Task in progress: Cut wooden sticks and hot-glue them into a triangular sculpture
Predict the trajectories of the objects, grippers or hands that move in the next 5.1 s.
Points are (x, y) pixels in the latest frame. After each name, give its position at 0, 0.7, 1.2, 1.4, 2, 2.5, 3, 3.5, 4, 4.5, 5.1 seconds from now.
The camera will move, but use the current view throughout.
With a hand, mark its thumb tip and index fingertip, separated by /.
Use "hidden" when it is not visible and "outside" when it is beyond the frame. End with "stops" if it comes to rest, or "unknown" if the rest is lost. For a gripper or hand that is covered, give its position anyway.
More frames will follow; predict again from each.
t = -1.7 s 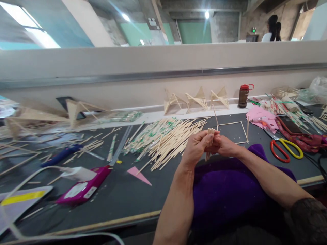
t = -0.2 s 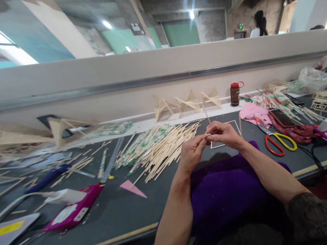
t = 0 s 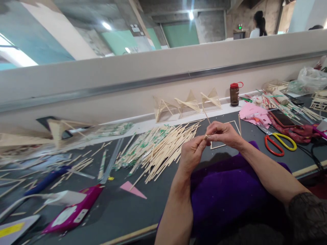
small bunch of wooden sticks: (206, 137) (197, 146) (193, 143) (192, 144) (192, 145) (194, 148) (192, 148) (190, 146) (188, 143) (192, 143) (214, 148)
left hand: (209, 138)/(211, 144) (195, 132)/(197, 135) (182, 128)/(185, 129) (178, 128)/(181, 130) (180, 130)/(182, 130) (180, 131)/(182, 130) (180, 131)/(182, 131) (178, 130)/(180, 131) (176, 130)/(178, 130) (179, 128)/(181, 128) (170, 129)/(169, 129)
right hand: (207, 140)/(208, 138) (202, 139)/(199, 134) (201, 160)/(200, 160) (201, 158)/(201, 160) (206, 160)/(205, 162) (208, 166)/(200, 162) (206, 165)/(193, 152) (205, 163)/(195, 161) (207, 162)/(196, 155) (200, 156)/(201, 157) (228, 146)/(230, 149)

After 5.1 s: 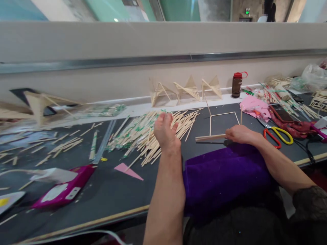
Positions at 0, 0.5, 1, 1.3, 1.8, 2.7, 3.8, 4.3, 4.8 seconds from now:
small bunch of wooden sticks: (212, 137) (212, 138) (212, 143) (210, 133) (207, 135) (208, 127) (200, 118) stops
left hand: (169, 114)/(167, 114) (196, 120)/(197, 120) (201, 122)/(201, 122) (187, 118)/(186, 117) (192, 119)/(190, 118) (207, 123)/(206, 124) (214, 126)/(210, 124) (212, 123)/(209, 123) (214, 124)/(212, 124)
right hand: (226, 137)/(228, 140) (227, 137)/(227, 139) (227, 138)/(228, 141) (225, 135)/(227, 139) (225, 139)/(230, 143) (219, 131)/(219, 137) (217, 137)/(217, 139) (223, 135)/(221, 138) (267, 118)/(265, 117)

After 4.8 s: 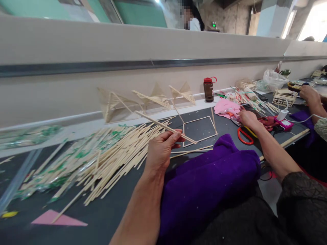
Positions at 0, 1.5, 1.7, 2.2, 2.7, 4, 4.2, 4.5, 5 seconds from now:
small bunch of wooden sticks: (167, 127) (166, 131) (169, 131) (176, 131) (174, 132) (172, 139) (172, 139) (173, 140) (176, 134)
left hand: (183, 133)/(182, 132) (181, 132)/(178, 133) (182, 133)/(180, 134) (189, 135)/(187, 137) (183, 131)/(182, 134) (150, 127)/(151, 125) (144, 125)/(149, 128) (143, 128)/(150, 132) (157, 132)/(160, 135)
right hand: (240, 118)/(239, 118) (197, 138)/(197, 143) (194, 142)/(194, 146) (191, 149)/(193, 152) (190, 151)/(192, 153) (192, 155)/(196, 157) (193, 155)/(196, 157) (195, 154)/(197, 157) (193, 154)/(194, 156)

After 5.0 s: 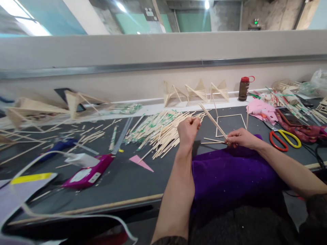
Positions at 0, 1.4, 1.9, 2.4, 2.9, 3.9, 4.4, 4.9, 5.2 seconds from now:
small bunch of wooden sticks: (214, 122) (208, 119) (209, 117) (208, 117) (205, 118) (205, 117) (207, 116) stops
left hand: (200, 118)/(201, 121) (211, 118)/(210, 119) (218, 119)/(217, 121) (209, 122)/(210, 123) (208, 121)/(207, 123) (207, 121)/(206, 122) (212, 121)/(211, 121) stops
right hand: (225, 142)/(225, 145) (226, 131)/(226, 137) (226, 135)/(224, 138) (227, 136)/(223, 137) (225, 138)/(222, 139) (225, 140)/(224, 142) (269, 105)/(265, 109) (270, 117)/(269, 120) (263, 118)/(267, 117)

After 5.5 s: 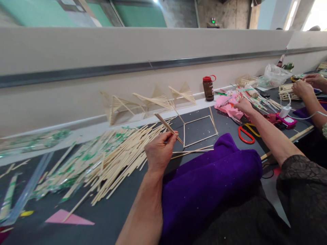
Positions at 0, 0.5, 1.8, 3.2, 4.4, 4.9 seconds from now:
small bunch of wooden sticks: (170, 129) (183, 99) (186, 97) (186, 93) (176, 87) (175, 87)
pink hot glue gun: (231, 104) (223, 95) (208, 94) (172, 51) (201, 81) (198, 79)
left hand: (177, 134)/(178, 134) (192, 103)/(193, 106) (192, 99)/(193, 103) (195, 93)/(195, 99) (185, 87)/(187, 92) (184, 87)/(186, 92)
right hand: (233, 107)/(236, 109) (224, 103)/(226, 104) (217, 115)/(221, 116) (208, 95)/(209, 95) (214, 106)/(218, 106) (213, 105)/(216, 108)

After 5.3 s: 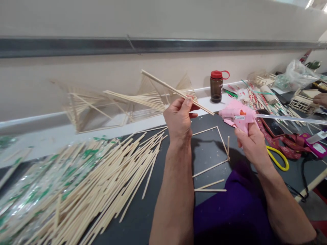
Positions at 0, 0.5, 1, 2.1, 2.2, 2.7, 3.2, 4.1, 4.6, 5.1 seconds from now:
small bunch of wooden sticks: (178, 93) (180, 93) (176, 92) (170, 90) (170, 90) (172, 89) (173, 89) (172, 90) (180, 98) (180, 98)
pink hot glue gun: (239, 114) (238, 116) (240, 116) (240, 119) (240, 120) (240, 119) (239, 118) (242, 120) stops
left hand: (191, 95)/(193, 101) (194, 94)/(194, 101) (190, 93)/(189, 100) (187, 90)/(186, 96) (187, 90)/(187, 96) (188, 92)/(187, 96) (188, 93)/(188, 97) (188, 92)/(187, 97) (184, 93)/(183, 96) (183, 93)/(181, 96)
right hand: (236, 129)/(240, 133) (234, 131)/(237, 130) (235, 131)/(236, 127) unknown

